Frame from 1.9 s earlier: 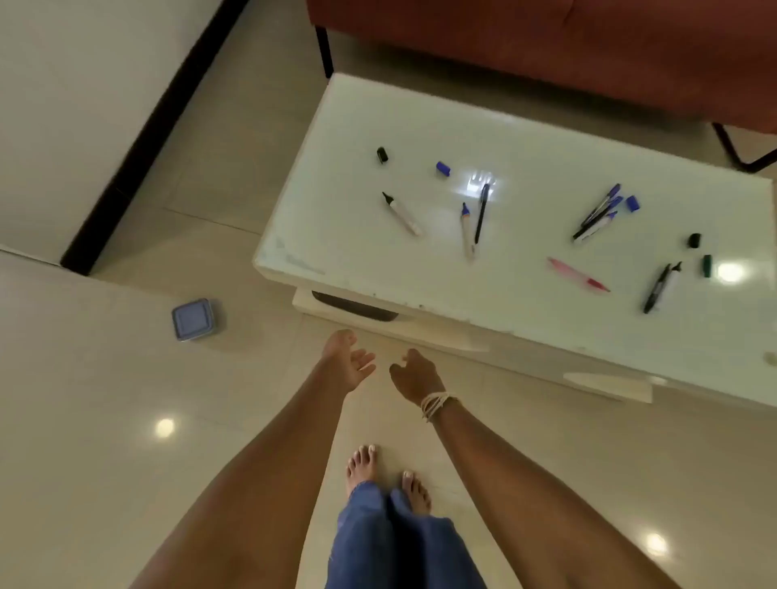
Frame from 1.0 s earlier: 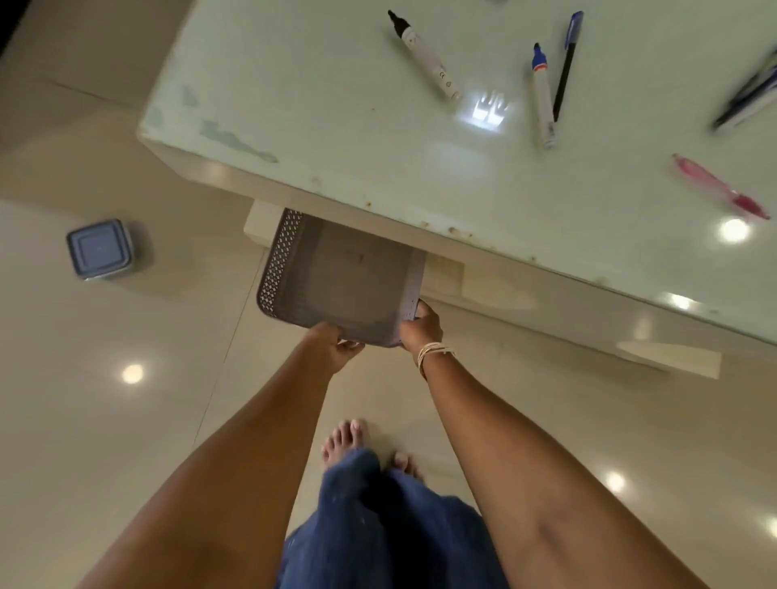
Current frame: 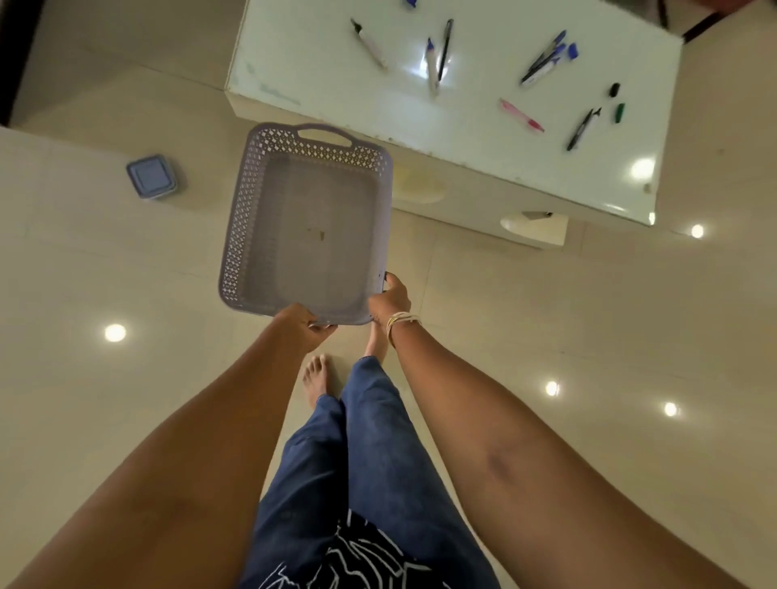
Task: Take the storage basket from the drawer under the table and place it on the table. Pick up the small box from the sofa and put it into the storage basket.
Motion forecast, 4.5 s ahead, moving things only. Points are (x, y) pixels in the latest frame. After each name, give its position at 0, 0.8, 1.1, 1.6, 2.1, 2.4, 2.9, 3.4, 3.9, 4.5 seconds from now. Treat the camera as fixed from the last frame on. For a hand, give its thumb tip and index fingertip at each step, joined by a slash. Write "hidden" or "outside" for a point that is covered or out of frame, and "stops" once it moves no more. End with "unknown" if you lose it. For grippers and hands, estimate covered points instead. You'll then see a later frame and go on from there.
gray perforated storage basket: (310, 226) (281, 25) outside outside outside outside outside outside stops
left hand: (317, 312)/(320, 306) (299, 99)/(299, 98) (287, 20)/(291, 11) outside outside outside outside outside outside outside
right hand: (374, 300)/(371, 282) (353, 77)/(361, 71) (344, 2)/(356, 4) outside outside outside outside outside outside outside

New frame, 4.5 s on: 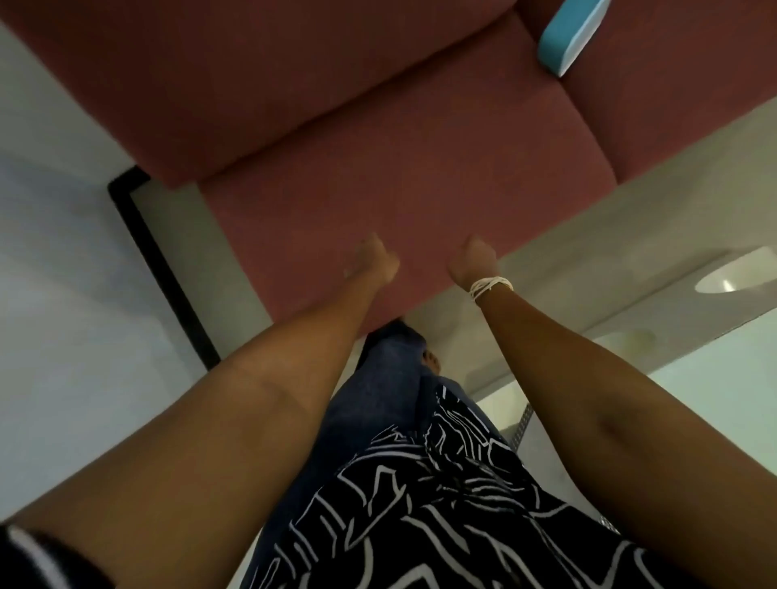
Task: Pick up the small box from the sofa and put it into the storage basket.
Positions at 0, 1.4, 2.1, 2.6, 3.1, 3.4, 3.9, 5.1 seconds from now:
teal box with white lid: (573, 33) (542, 16) (535, 103) (490, 239) (504, 374) (565, 472) (581, 485) (666, 480)
left hand: (389, 253)/(369, 233) (526, 131)/(478, 101) (527, 75)/(520, 106) (486, 223)/(476, 241) (507, 355)/(487, 363) (522, 414)/(502, 411) (546, 435)/(548, 400) (567, 312)/(576, 285)
right hand: (455, 258)/(468, 250) (552, 4)/(559, 46) (548, 92)/(542, 123) (501, 245)/(490, 257) (511, 391)/(504, 392) (558, 482)/(547, 477) (577, 489)/(568, 482) (624, 384)/(627, 383)

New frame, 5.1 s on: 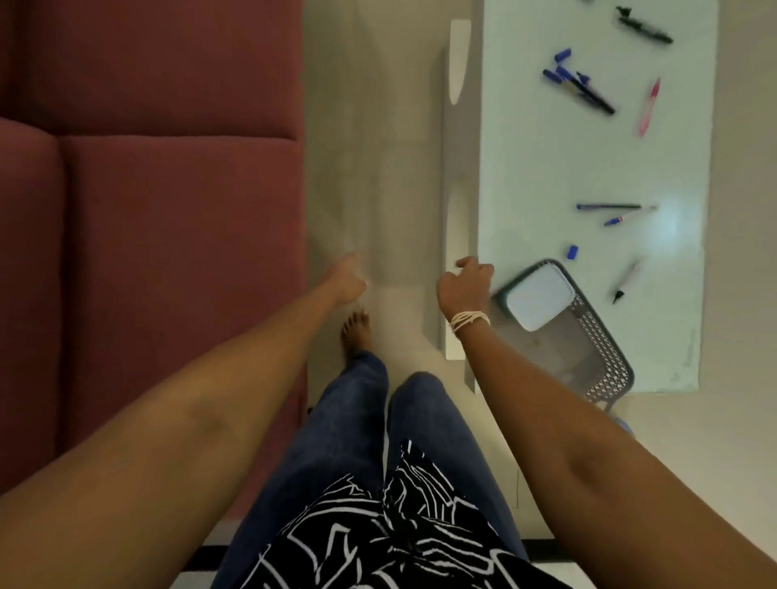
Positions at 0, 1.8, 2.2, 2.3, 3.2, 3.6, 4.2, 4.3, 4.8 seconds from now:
small pink box: hidden outside outside outside outside outside (384, 184) (398, 221) (462, 325)
left hand: (358, 279)/(346, 249) outside outside outside outside outside/(256, 4) (403, 179)/(398, 195) (416, 208)/(412, 222) (477, 315)/(476, 320)
right hand: (445, 273)/(450, 264) outside outside unknown

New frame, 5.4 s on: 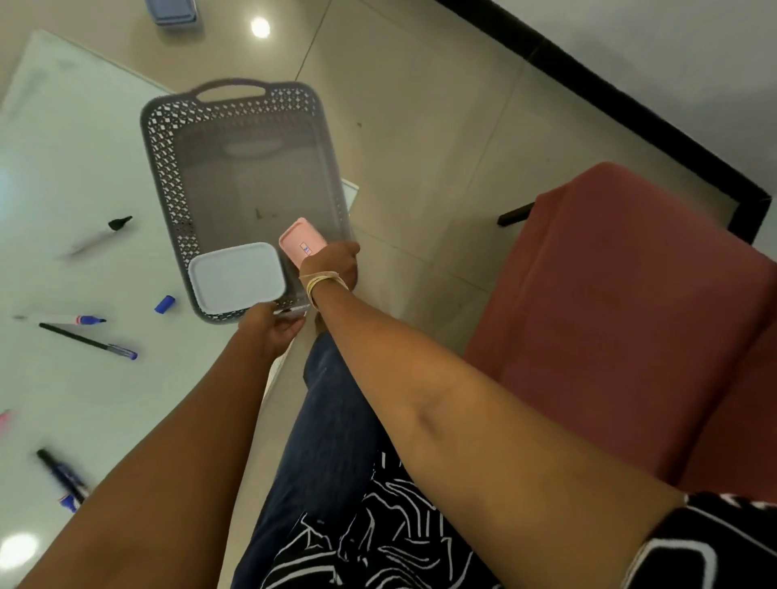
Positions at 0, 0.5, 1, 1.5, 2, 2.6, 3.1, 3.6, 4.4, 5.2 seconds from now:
gray perforated storage basket: (246, 200) (255, 203) (254, 215) stops
small pink box: (303, 244) (299, 259) stops
square container with blue lid: (172, 11) (172, 11) (172, 11) (172, 11) (172, 11) (172, 11) (171, 7) outside outside (239, 205)
left hand: (280, 307)/(291, 302) (275, 316)/(278, 312) (305, 216)/(319, 227) (350, 70)/(351, 90) outside outside (225, 50)/(200, 67) outside/(208, 28) outside (268, 173)/(270, 174)
right hand: (310, 264)/(340, 256) (314, 257)/(317, 263) (376, 185)/(381, 198) (436, 18)/(437, 38) outside outside outside outside outside (206, 170)/(207, 161)

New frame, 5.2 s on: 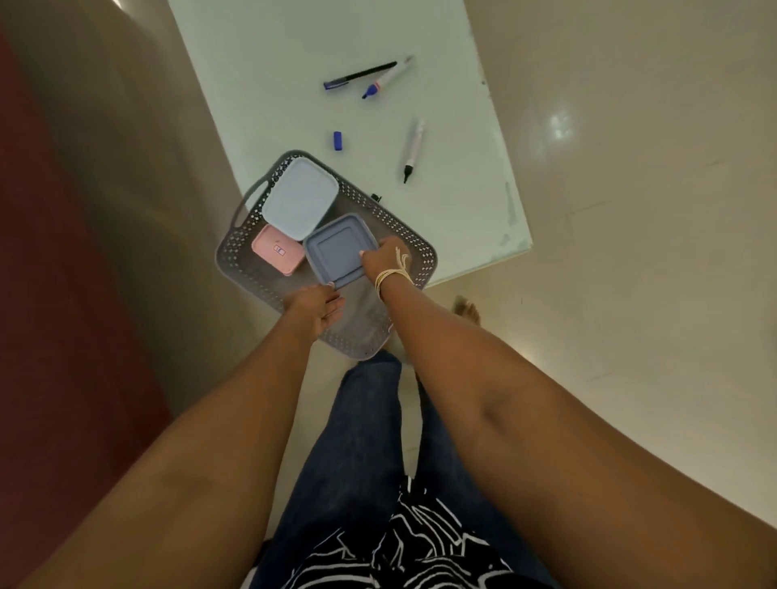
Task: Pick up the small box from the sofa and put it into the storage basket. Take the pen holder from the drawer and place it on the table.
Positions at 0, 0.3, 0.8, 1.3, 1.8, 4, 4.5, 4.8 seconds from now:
square container with blue lid: (341, 250) (353, 242) (348, 230) stops
left hand: (333, 287)/(337, 287) (333, 274)/(320, 258) (326, 273)/(321, 270) (383, 261)/(383, 265) (543, 188)/(530, 199) outside outside outside
right hand: (365, 253)/(373, 259) (370, 263)/(379, 258) (375, 252)/(378, 250) (426, 234)/(421, 243) (567, 145)/(554, 159) unknown

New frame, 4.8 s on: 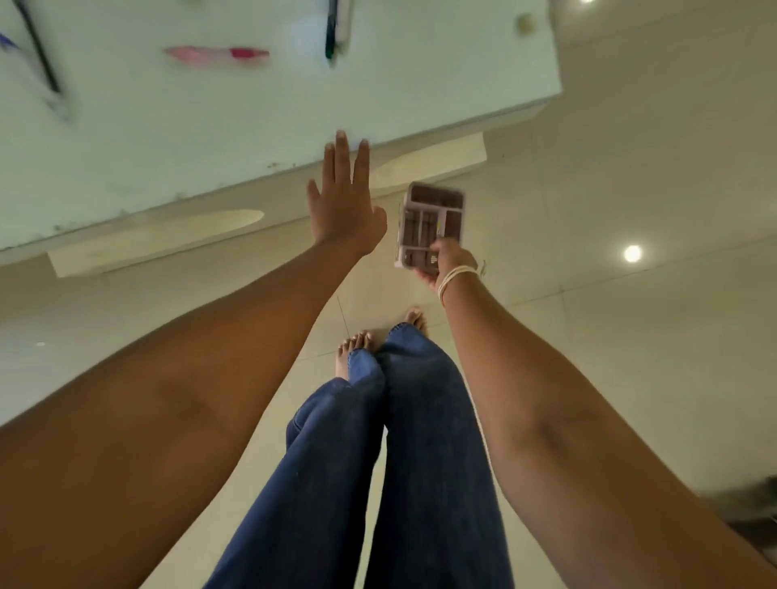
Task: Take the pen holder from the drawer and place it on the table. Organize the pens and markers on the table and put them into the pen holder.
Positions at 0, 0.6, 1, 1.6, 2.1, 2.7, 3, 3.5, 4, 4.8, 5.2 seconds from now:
pinkish-brown pen holder: (431, 227) (345, 181) (183, 146) (115, 83) (109, 86) stops
white marker with black tip: (345, 18) (345, 18) (345, 18) (345, 18) (345, 18) outside outside outside outside outside outside
left hand: (374, 212)/(357, 159) (302, 233)/(285, 206) (131, 196)/(149, 175) (52, 116)/(78, 110) outside (297, 26)/(312, 29) (295, 18)/(310, 18) outside outside outside outside
right hand: (430, 250)/(437, 251) (335, 217)/(359, 202) (156, 160)/(198, 155) (110, 69)/(159, 83) outside outside outside outside outside outside outside

